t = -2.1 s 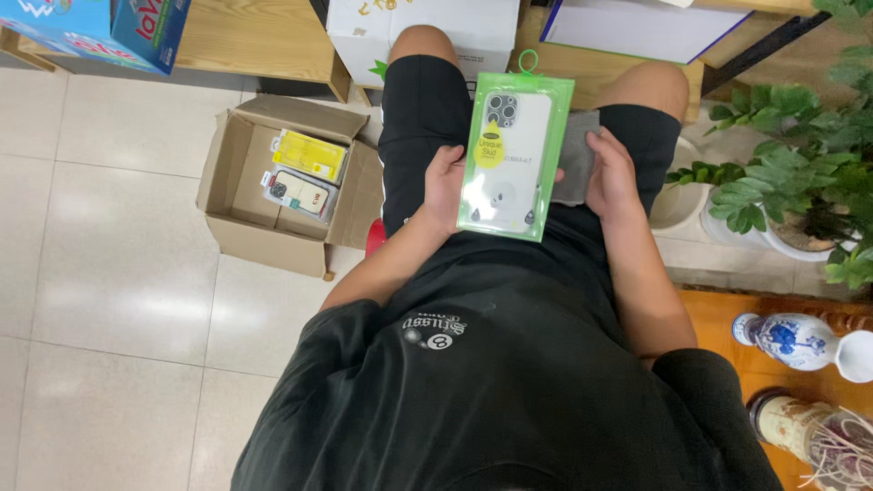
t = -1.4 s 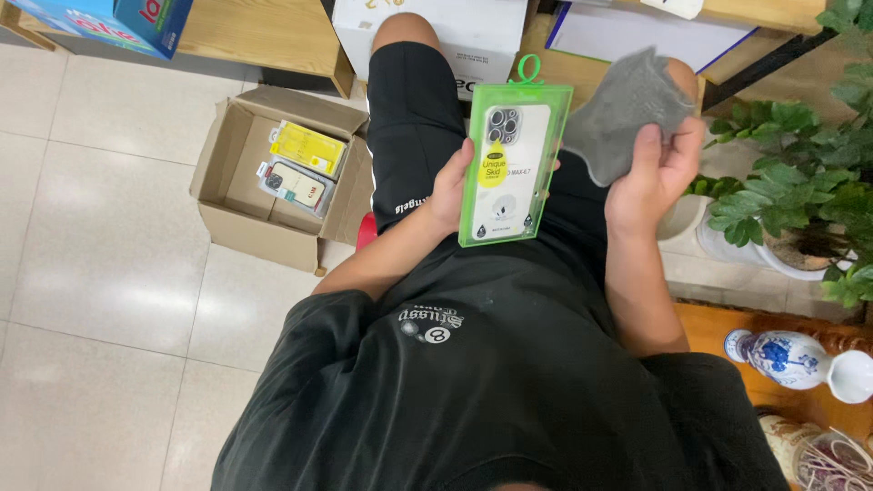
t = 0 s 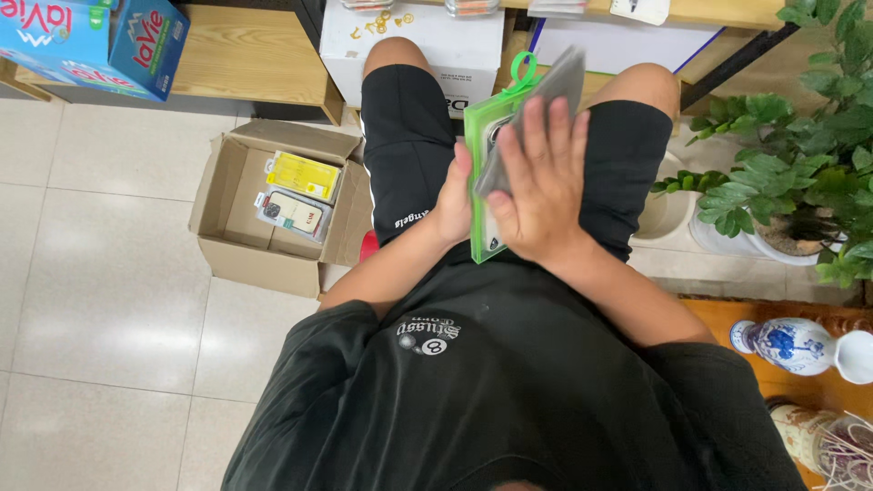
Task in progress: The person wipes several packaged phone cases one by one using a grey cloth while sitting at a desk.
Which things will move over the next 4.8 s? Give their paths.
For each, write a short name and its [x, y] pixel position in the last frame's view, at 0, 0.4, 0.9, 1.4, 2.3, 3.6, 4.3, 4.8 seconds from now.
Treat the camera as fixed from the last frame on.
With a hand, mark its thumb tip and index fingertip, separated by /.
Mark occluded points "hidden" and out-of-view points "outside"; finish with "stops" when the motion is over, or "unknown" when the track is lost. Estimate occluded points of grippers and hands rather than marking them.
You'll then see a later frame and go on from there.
phone case in green packaging: [494, 170] [494, 220] [510, 218] [529, 158] [513, 194] [493, 183] [485, 134] [486, 140]
grey cloth: [535, 123] [570, 107] [521, 115] [534, 146] [528, 153] [533, 112] [507, 160] [509, 148]
left hand: [453, 136]/[530, 148] [446, 144]/[491, 113] [472, 130]/[520, 101] [504, 167]/[529, 91] [512, 182]/[523, 137] [447, 154]/[518, 139] [416, 112]/[493, 90] [424, 127]/[500, 97]
right hand: [490, 198]/[504, 123] [481, 200]/[494, 117] [502, 156]/[514, 92] [530, 179]/[556, 106] [529, 185]/[539, 127] [501, 179]/[517, 115] [487, 217]/[497, 160] [490, 200]/[506, 137]

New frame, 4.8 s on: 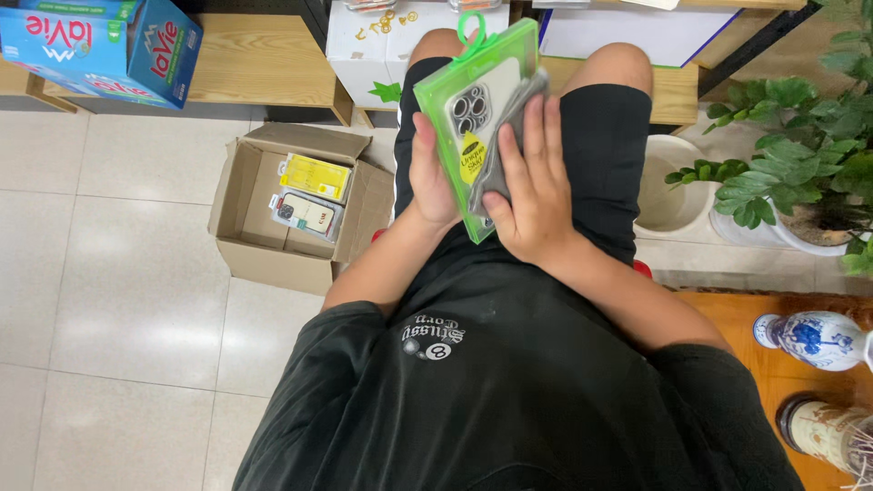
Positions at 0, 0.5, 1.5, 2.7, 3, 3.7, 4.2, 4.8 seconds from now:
phone case in green packaging: [484, 130] [491, 130] [484, 129] [469, 134] [492, 146] [501, 126] [473, 105] [462, 100]
grey cloth: [507, 136] [534, 112] [518, 117] [511, 134] [521, 126] [508, 142] [502, 150] [494, 160]
left hand: [421, 118]/[498, 84] [419, 121]/[475, 90] [409, 108]/[452, 118] [395, 95]/[440, 32] [422, 106]/[486, 64] [477, 130]/[490, 55] [488, 115]/[459, 31] [415, 61]/[471, 37]
right hand: [490, 190]/[504, 125] [519, 123]/[546, 65] [511, 128]/[529, 66] [508, 160]/[509, 113] [483, 194]/[476, 134] [501, 151]/[520, 86] [484, 178]/[496, 109] [469, 224]/[466, 148]

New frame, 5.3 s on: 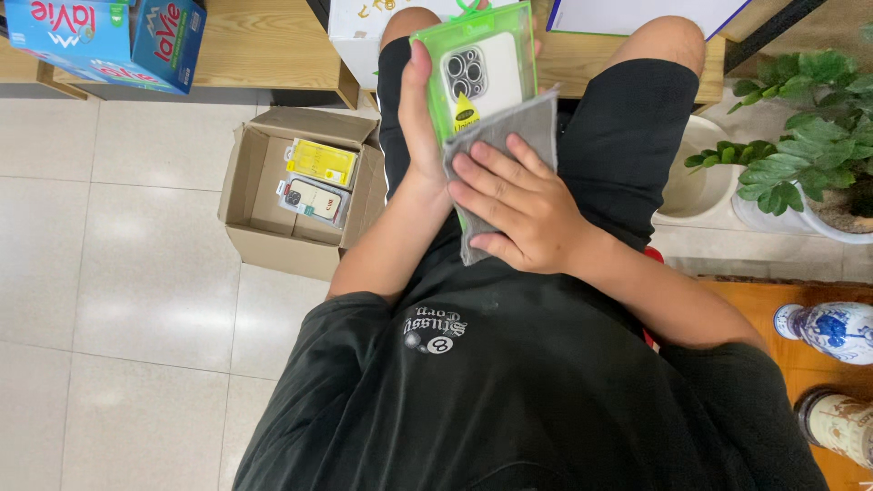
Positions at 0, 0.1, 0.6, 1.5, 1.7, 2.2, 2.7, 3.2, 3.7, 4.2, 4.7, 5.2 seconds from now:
phone case in green packaging: [482, 102] [474, 111] [485, 117] [463, 95] [493, 106] [466, 93] [460, 99] [454, 90] [446, 84] [463, 90] [453, 85] [532, 123]
grey cloth: [505, 161] [503, 170] [541, 86] [526, 135] [528, 99] [502, 148] [521, 143] [537, 156] [546, 175] [570, 155] [595, 111] [595, 86]
left hand: [418, 44]/[484, 12] [402, 41]/[488, 3] [452, 83]/[508, 49] [398, 59]/[495, 25] [436, 91]/[507, 66] [397, 57]/[474, 9] [389, 60]/[475, 21] [382, 84]/[450, 32] [380, 92]/[386, 45] [393, 111]/[385, 59] [393, 129]/[371, 69] [486, 165]/[466, 119]
right hand: [473, 237]/[455, 179] [474, 247]/[460, 201] [491, 141]/[487, 72] [485, 196]/[463, 172] [497, 165]/[491, 96] [484, 205]/[484, 156] [493, 197]/[465, 187] [542, 181]/[544, 135] [558, 179]/[561, 136] [586, 155]/[589, 106] [634, 115]/[640, 67] [612, 87]/[639, 31]

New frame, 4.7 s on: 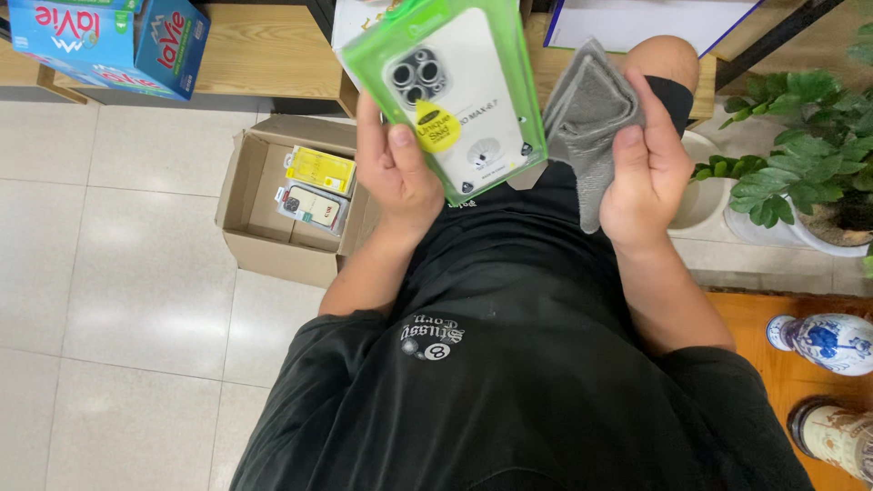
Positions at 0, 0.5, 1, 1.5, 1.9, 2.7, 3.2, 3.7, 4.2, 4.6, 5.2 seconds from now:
phone case in green packaging: [453, 95] [530, 134] [510, 122] [452, 94] [524, 132] [500, 149] [481, 202] [485, 199] [496, 143] [495, 189] [479, 192]
grey cloth: [591, 123] [590, 98] [566, 138] [526, 180] [572, 134] [516, 184] [529, 149] [523, 155] [505, 183] [524, 131] [533, 132]
left hand: [394, 137]/[374, 79] [484, 173]/[466, 128] [457, 157]/[427, 113] [411, 132]/[367, 93] [471, 157]/[452, 114] [487, 135]/[483, 66] [455, 155]/[491, 90] [448, 150]/[497, 124] [422, 101]/[487, 75] [427, 97]/[491, 49] [443, 133]/[499, 102]
right hand: [628, 126]/[633, 81] [606, 100]/[632, 47] [571, 112]/[585, 68] [533, 155]/[539, 118] [589, 101]/[603, 60] [521, 175]/[520, 134] [473, 219]/[460, 163] [481, 207]/[475, 135] [460, 232]/[445, 168] [456, 181]/[452, 117] [476, 203]/[471, 124]

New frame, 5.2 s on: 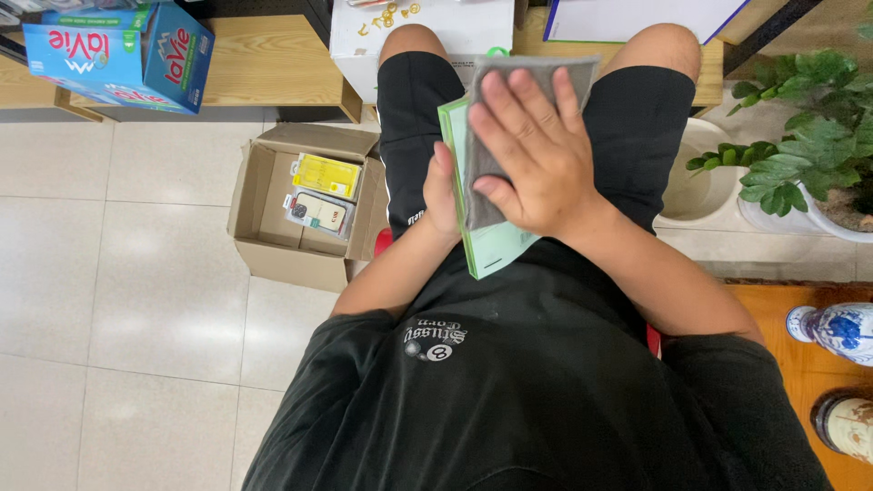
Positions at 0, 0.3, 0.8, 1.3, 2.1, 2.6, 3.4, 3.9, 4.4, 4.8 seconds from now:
phone case in green packaging: [477, 188] [495, 176] [511, 175] [512, 184] [485, 143] [486, 138] [511, 181] [507, 189] [492, 132] [493, 156]
grey cloth: [525, 125] [519, 142] [540, 110] [529, 98] [538, 191] [530, 205] [577, 129] [546, 118] [501, 199] [524, 106]
left hand: [439, 131]/[493, 98] [496, 206]/[506, 86] [532, 254]/[512, 111] [537, 266]/[505, 135] [528, 200]/[478, 109] [535, 200]/[472, 107] [490, 206]/[515, 80] [447, 128]/[516, 134] [415, 73]/[514, 42] [435, 96]/[499, 63]
right hand: [471, 200]/[463, 121] [509, 184]/[518, 119] [561, 168]/[541, 126] [562, 158]/[532, 129] [563, 205]/[544, 183] [561, 230]/[538, 201] [627, 135]/[647, 87] [493, 186]/[458, 160] [469, 250]/[439, 238] [509, 156]/[494, 118]

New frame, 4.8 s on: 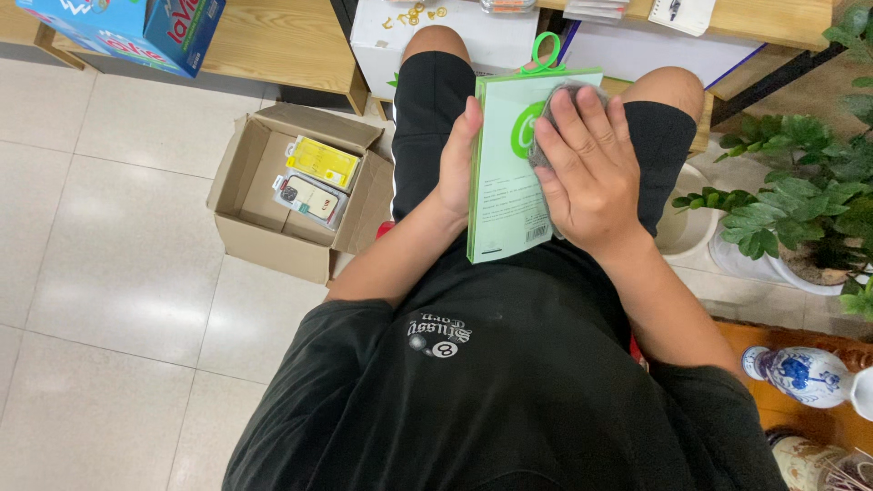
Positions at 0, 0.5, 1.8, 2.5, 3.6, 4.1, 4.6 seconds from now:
phone case in green packaging: [521, 166] [481, 107] [526, 144] [546, 175] [517, 142] [512, 121] [529, 144]
grey cloth: [559, 123] [520, 200] [587, 179] [586, 132] [571, 213] [591, 206] [605, 152]
left hand: [475, 99]/[541, 78] [408, 48]/[510, 14] [496, 200]/[528, 96] [559, 245]/[535, 117] [563, 207]/[518, 114] [562, 177]/[489, 64] [588, 207]/[537, 102]
right hand: [537, 169]/[529, 130] [516, 213]/[508, 187] [621, 163]/[627, 124] [597, 150]/[590, 127] [588, 207]/[575, 178] [603, 180]/[593, 160] [640, 119]/[632, 83]

